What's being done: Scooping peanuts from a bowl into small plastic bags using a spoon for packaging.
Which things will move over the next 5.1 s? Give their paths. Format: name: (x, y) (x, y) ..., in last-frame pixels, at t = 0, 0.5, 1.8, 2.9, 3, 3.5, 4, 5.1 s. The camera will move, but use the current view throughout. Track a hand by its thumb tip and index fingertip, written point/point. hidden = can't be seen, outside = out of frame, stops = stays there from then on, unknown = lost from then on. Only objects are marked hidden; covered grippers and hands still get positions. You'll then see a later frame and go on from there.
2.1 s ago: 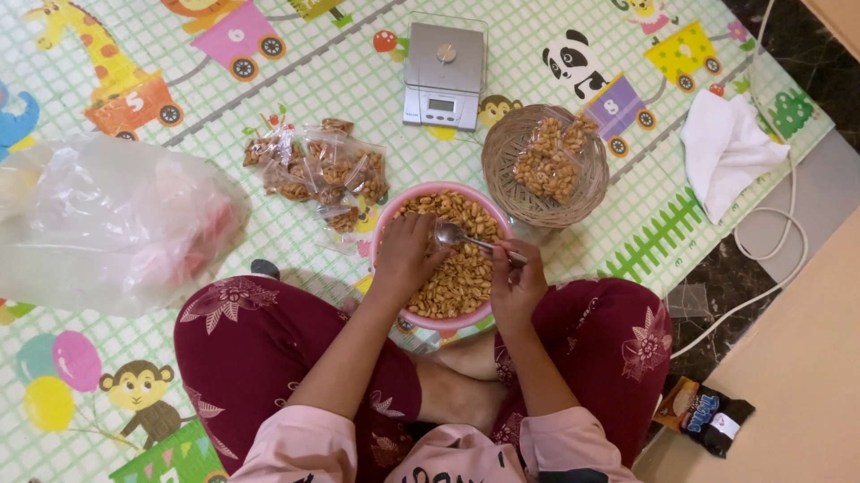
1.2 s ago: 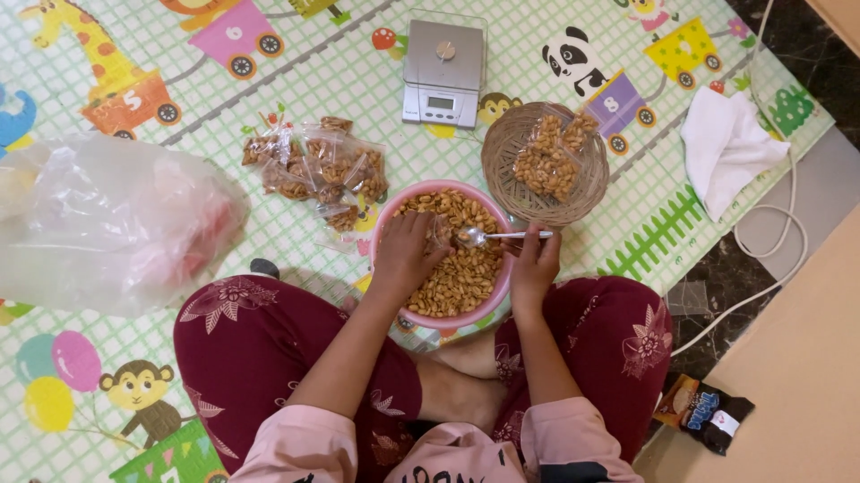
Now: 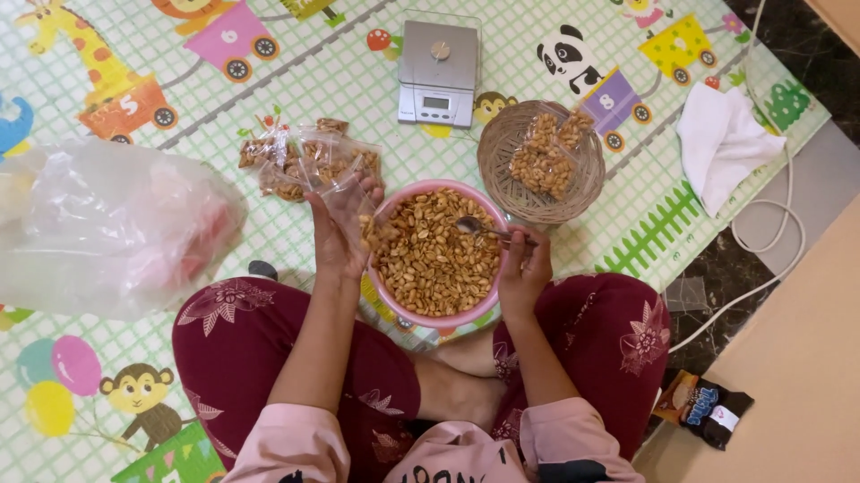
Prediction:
small clear plastic bag: (363, 219) (380, 212) (435, 238) (429, 235) (430, 233) (429, 232) (430, 230) (409, 220)
left hand: (303, 196)/(357, 175) (380, 201)/(378, 183) (451, 259)/(432, 217) (444, 257)/(427, 217) (443, 255)/(427, 216) (443, 255)/(428, 218) (443, 251)/(425, 216) (436, 230)/(410, 201)

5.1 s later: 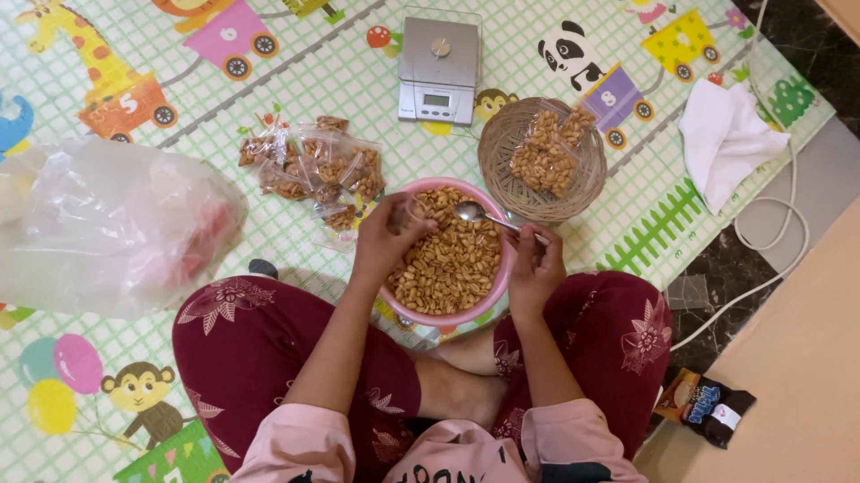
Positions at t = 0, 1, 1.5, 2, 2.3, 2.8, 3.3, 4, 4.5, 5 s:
metal spoon: (496, 221) (480, 233) stops
small clear plastic bag: (408, 217) (338, 208) (336, 228) stops
small clear plastic bag: hidden hidden hidden hidden (526, 244) (533, 224) (459, 275) (444, 275) (448, 280) (461, 290)
left hand: (436, 228)/(410, 198) (317, 190)/(307, 179) (315, 200)/(290, 213) (326, 204)/(291, 213) (328, 205)/(292, 210) (429, 246)/(429, 235) (449, 305)/(445, 290) (441, 285)/(442, 266) (441, 284)/(434, 272) (456, 295)/(460, 260)
right hand: (532, 232)/(532, 226) (508, 229)/(508, 224) (505, 236)/(510, 231) (522, 246)/(545, 232) (536, 242)/(539, 240) (545, 232)/(556, 227) (439, 300)/(442, 298) (448, 284)/(449, 270) (453, 268)/(455, 267) (467, 277)/(468, 273)

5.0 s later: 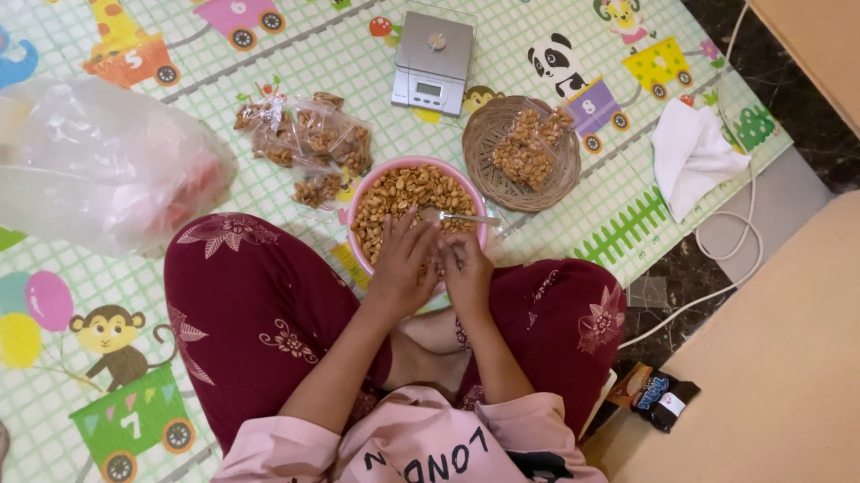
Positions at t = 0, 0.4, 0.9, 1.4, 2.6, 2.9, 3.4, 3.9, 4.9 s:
metal spoon: (460, 217) (460, 217) (460, 217) (459, 214) (475, 218) (463, 225) (477, 225) (449, 241) (492, 225)
small clear plastic bag: (438, 255) (438, 258) (413, 245) (414, 247) (412, 252) (412, 251) (411, 248) stops
left hand: (433, 260)/(440, 224) (434, 263)/(442, 237) (421, 255)/(402, 222) (420, 262)/(409, 228) (419, 263)/(410, 232) (418, 264)/(410, 231) (419, 262)/(409, 227) (418, 264)/(409, 226) (416, 258)/(400, 219)
right hand: (445, 245)/(446, 240) (435, 264)/(440, 240) (502, 229)/(512, 220) (486, 224)/(493, 218) (510, 218)/(497, 214) (497, 223)/(483, 222) (518, 224)/(501, 222) (486, 236)/(471, 235) (525, 228)/(511, 224)

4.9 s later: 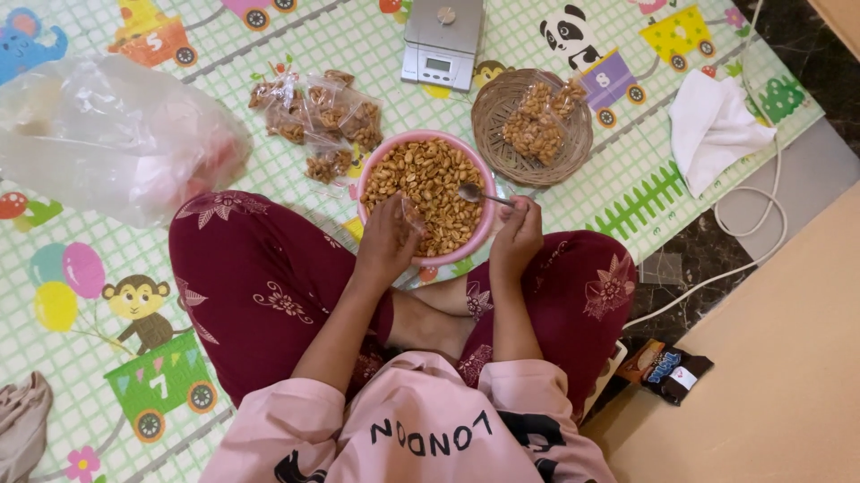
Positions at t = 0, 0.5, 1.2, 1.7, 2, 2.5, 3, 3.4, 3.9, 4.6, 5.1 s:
metal spoon: (492, 199) (479, 204) (484, 206) (448, 221) (441, 221) (489, 201) (474, 205) (477, 211) (446, 222) (466, 210) (469, 204)
left hand: (418, 233)/(400, 194) (414, 225)/(391, 187) (422, 237)/(398, 196) (424, 239)/(404, 198) (425, 240)/(405, 199) (423, 237)/(403, 198) (424, 237)/(403, 200) (425, 240)/(406, 201) (422, 246)/(413, 209) stops
right hand: (524, 200)/(511, 197) (504, 197)/(493, 198) (525, 204)/(509, 203) (483, 213)/(468, 212) (472, 219)/(458, 217) (514, 200)/(504, 199) (507, 204)/(493, 201) (521, 205)/(503, 206) (479, 213)/(462, 216) (511, 208)/(494, 205) (491, 205)/(478, 203)

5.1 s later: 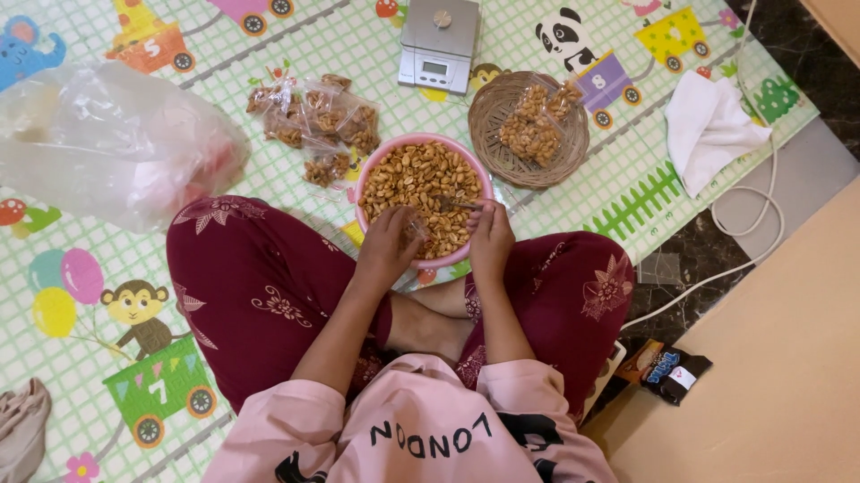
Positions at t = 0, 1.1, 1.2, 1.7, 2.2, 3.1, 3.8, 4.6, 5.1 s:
metal spoon: (468, 205) (443, 224) (438, 225) (447, 222) (465, 207) (453, 218) (438, 228) (471, 207) (455, 215)
right hand: (490, 205)/(477, 204) (473, 216)/(457, 219) (464, 219)/(449, 222) (480, 217)/(464, 217) (487, 209)/(476, 205) (490, 212)/(474, 213) (454, 231)/(444, 226) (503, 208)/(489, 204) (495, 211)/(478, 210)

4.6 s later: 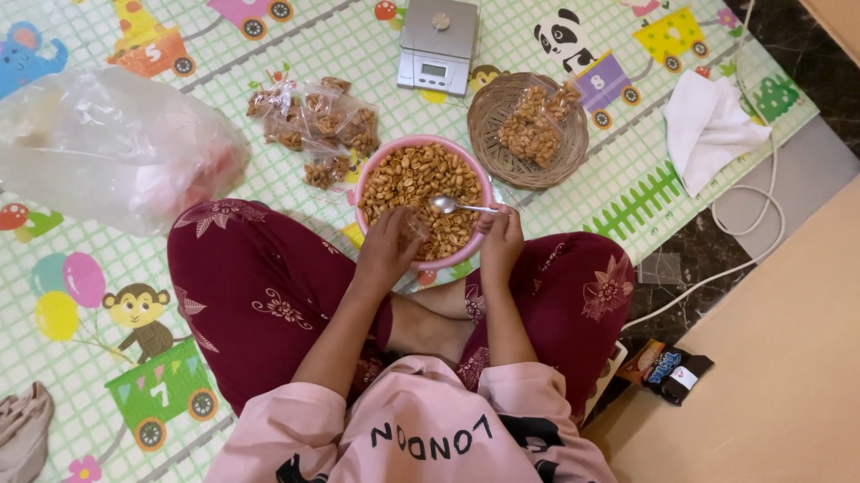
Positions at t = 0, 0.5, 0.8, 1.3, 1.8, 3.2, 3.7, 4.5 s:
metal spoon: (470, 208) (454, 216) (435, 227) (457, 212) (473, 206) (472, 214) stops
small clear plastic bag: (415, 231) (417, 233) (416, 233) (414, 231) (401, 219) (419, 218) (420, 226) (427, 227)
left hand: (421, 243)/(410, 210) (419, 245)/(410, 212) (419, 244)/(411, 210) (418, 245)/(410, 211) (398, 212)/(396, 193) (427, 227)/(422, 208) (417, 238)/(415, 229) (418, 231)/(416, 222)
right hand: (502, 209)/(489, 205) (494, 212)/(477, 211) (454, 227)/(441, 224) (493, 210)/(478, 209) (487, 220)/(497, 217) (435, 232)/(439, 217) stops

